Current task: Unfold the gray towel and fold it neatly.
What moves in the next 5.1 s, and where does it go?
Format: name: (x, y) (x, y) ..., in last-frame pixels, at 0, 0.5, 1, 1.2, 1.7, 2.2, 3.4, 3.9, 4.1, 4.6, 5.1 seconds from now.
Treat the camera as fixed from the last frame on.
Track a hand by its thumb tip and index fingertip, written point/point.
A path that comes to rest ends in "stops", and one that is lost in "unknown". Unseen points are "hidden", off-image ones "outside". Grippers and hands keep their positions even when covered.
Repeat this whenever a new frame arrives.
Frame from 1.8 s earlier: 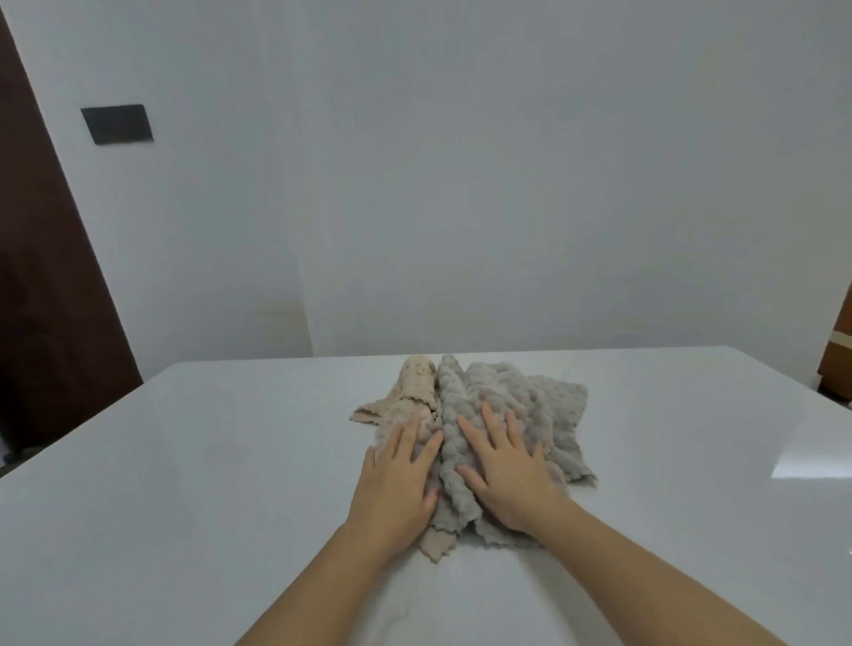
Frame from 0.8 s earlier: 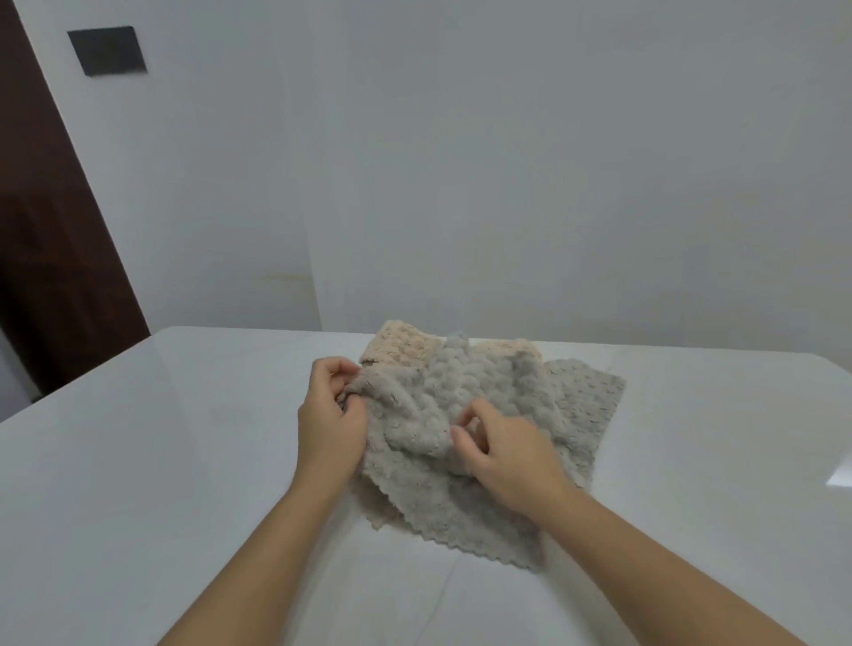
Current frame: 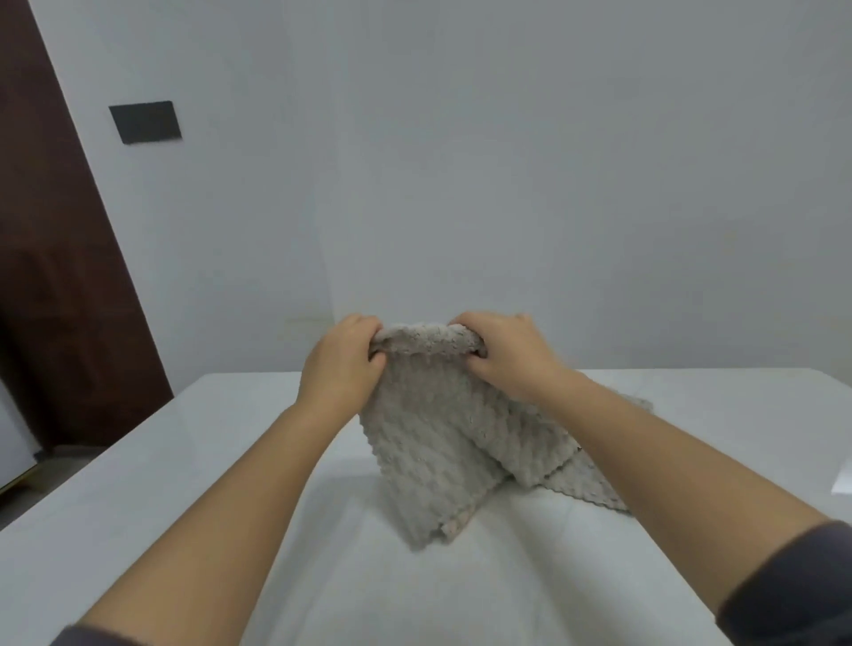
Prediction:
gray textured towel: (446, 420) (491, 489) outside outside outside outside outside outside outside outside outside
left hand: (375, 344)/(379, 345) (357, 448)/(354, 454) outside (464, 624)/outside (498, 636)/(464, 553) (497, 601)/(491, 535) (468, 529)/(466, 496) (476, 569)/(455, 516) (471, 576)/(446, 521) (456, 583)/(443, 527) outside/(554, 579)
right hand: (468, 351)/(453, 331) (520, 482)/(532, 459) outside (568, 631)/(585, 636) (523, 629)/(529, 553) (523, 603)/(517, 541) (535, 604)/(531, 544) (532, 592)/(529, 533) (529, 588)/(527, 531) (517, 585)/(513, 530) (571, 578)/(571, 523)

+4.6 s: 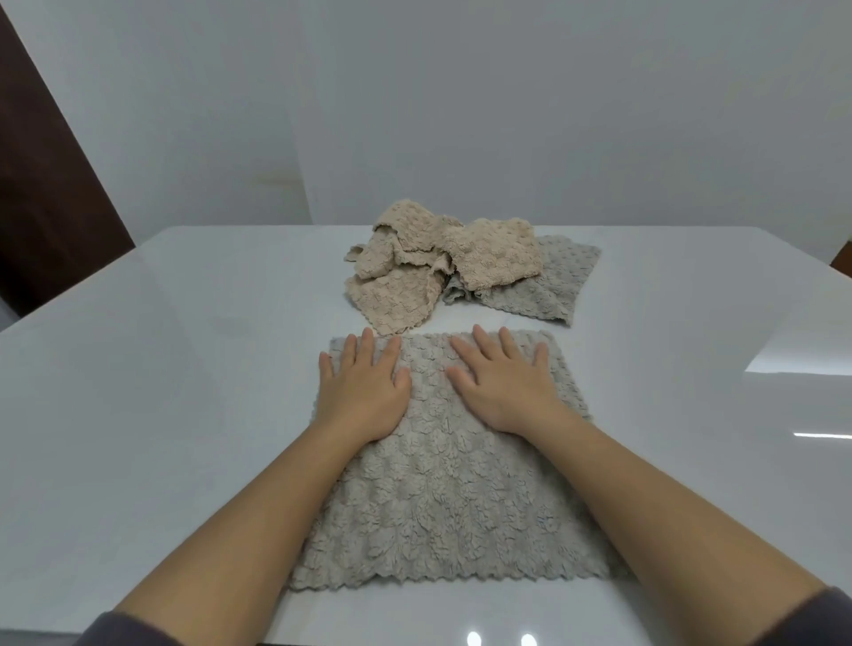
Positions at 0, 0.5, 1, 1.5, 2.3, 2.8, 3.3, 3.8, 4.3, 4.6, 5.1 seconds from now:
gray textured towel: (446, 442) (449, 445) (449, 445) (449, 445) (449, 445) (450, 455) (453, 455) (453, 398) (451, 402) (450, 407) (449, 410)
left hand: (400, 361)/(393, 328) (492, 401)/(478, 350) (355, 443)/(345, 389) (357, 443)/(348, 389) (354, 473)/(341, 407) (420, 545)/(411, 538) (315, 501)/(324, 514) (343, 350)/(347, 355) (355, 359)/(358, 360) (359, 365)/(359, 363) (363, 369)/(360, 368)
right hand: (450, 361)/(454, 330) (495, 358)/(504, 326) (496, 358)/(504, 328) (390, 456)/(400, 397) (552, 486)/(557, 414) (494, 573)/(477, 521) (591, 496)/(593, 500) (564, 347)/(574, 368) (543, 371)/(544, 368) (549, 382)/(550, 376) (526, 379)/(539, 378)

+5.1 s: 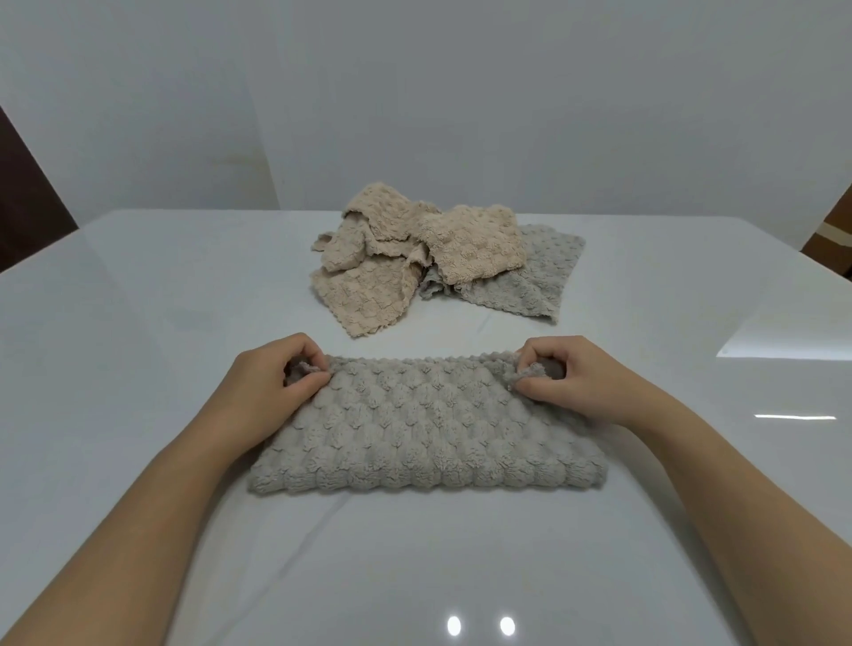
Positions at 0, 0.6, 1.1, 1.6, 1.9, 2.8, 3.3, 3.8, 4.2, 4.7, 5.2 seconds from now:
gray textured towel: (426, 421) (426, 401) (427, 382) (428, 398) (434, 441) (423, 411) stops
left hand: (329, 376)/(325, 375) (303, 347)/(297, 353) (297, 317)/(301, 328) (293, 324)/(296, 340) (294, 344)/(300, 364) (486, 392)/(475, 346) (346, 399)/(333, 351) (347, 397)/(333, 350) (346, 397)/(332, 350) (347, 398)/(335, 351) (354, 384)/(338, 331)
right hand: (510, 385)/(525, 385) (547, 351)/(548, 348) (556, 312)/(552, 320) (549, 321)/(549, 340) (566, 338)/(569, 370) (538, 348)/(546, 326) (537, 349)/(547, 329) (379, 360)/(393, 315) (379, 386)/(403, 340) (448, 385)/(470, 340) (487, 383)/(510, 341)

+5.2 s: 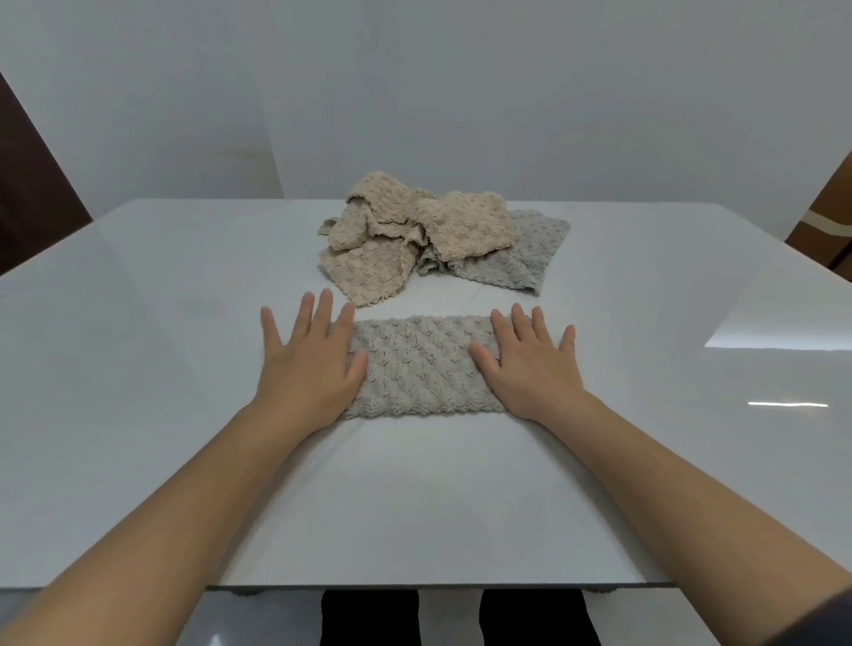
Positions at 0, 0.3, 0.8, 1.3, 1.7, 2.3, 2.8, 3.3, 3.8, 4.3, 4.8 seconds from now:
left hand: (360, 340)/(345, 297) (460, 323)/(450, 285) (343, 330)/(332, 310) (341, 333)/(333, 315) (339, 333)/(326, 311) (381, 323)/(375, 280) (387, 343)/(383, 310) (400, 342)/(401, 308) (376, 339)/(373, 307) (336, 335)/(333, 310) (358, 346)/(347, 311)
right hand: (474, 341)/(497, 307) (474, 342)/(496, 308) (475, 341)/(497, 308) (373, 322)/(384, 295) (430, 331)/(443, 302) (470, 334)/(480, 306) (468, 333)/(482, 303) (427, 345)/(430, 310) (456, 338)/(465, 306) (469, 339)/(476, 309) (465, 343)/(470, 308)

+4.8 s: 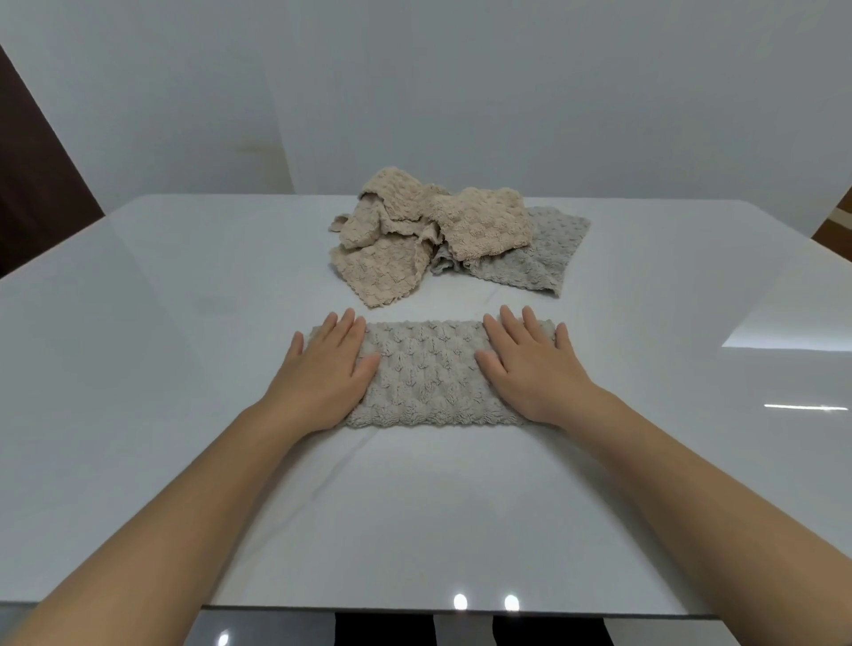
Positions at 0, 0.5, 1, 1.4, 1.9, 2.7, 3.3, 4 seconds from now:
gray textured towel: (429, 373) (432, 372) (427, 373) (399, 369) (466, 360) (480, 365) (479, 376) (459, 377)
left hand: (371, 349)/(360, 312) (336, 328)/(337, 333) (348, 328)/(329, 340) (303, 315)/(297, 330) (440, 260)/(446, 276) (443, 320)/(433, 284) (416, 361)/(418, 338) (409, 372)/(398, 379)
right hand: (483, 347)/(488, 310) (429, 336)/(431, 298) (421, 354)/(423, 316) (390, 361)/(402, 319) (499, 268)/(451, 299) (519, 307)/(529, 279) (495, 332)/(494, 292) (447, 336)/(453, 308)

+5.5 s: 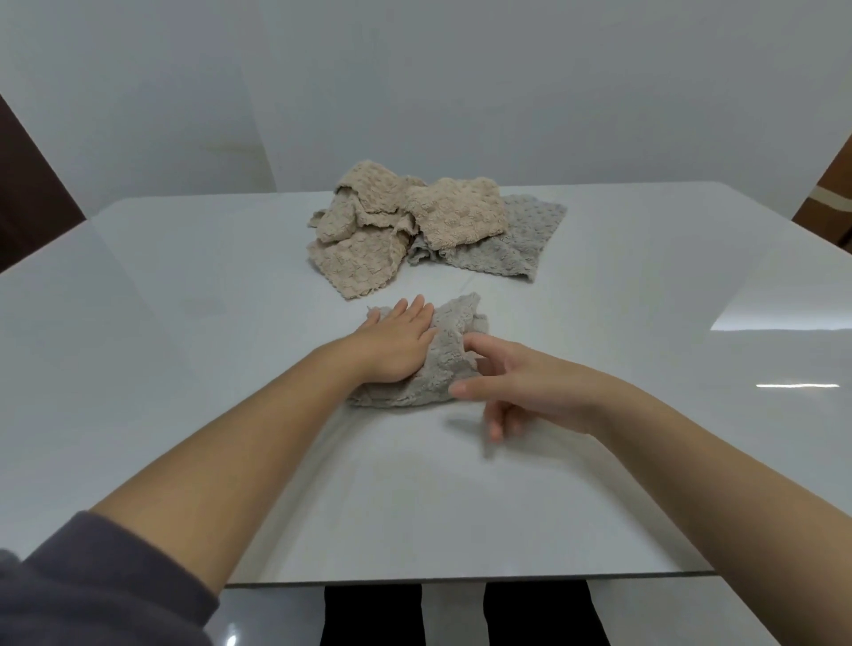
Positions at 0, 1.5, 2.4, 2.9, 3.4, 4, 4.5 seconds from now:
gray textured towel: (429, 357) (426, 357) (426, 357) (408, 354) (412, 358) (413, 359) (402, 360)
left hand: (431, 327)/(428, 298) (414, 340)/(409, 299) (415, 336)/(396, 296) (340, 347)/(315, 279) (399, 346)/(374, 303) (385, 340)/(364, 301) (380, 356)/(360, 315)
right hand: (444, 388)/(437, 358) (430, 345)/(443, 304) (434, 347)/(456, 306) (475, 307)/(470, 310) (422, 342)/(427, 301) (420, 325)/(425, 290) (396, 351)/(396, 308)

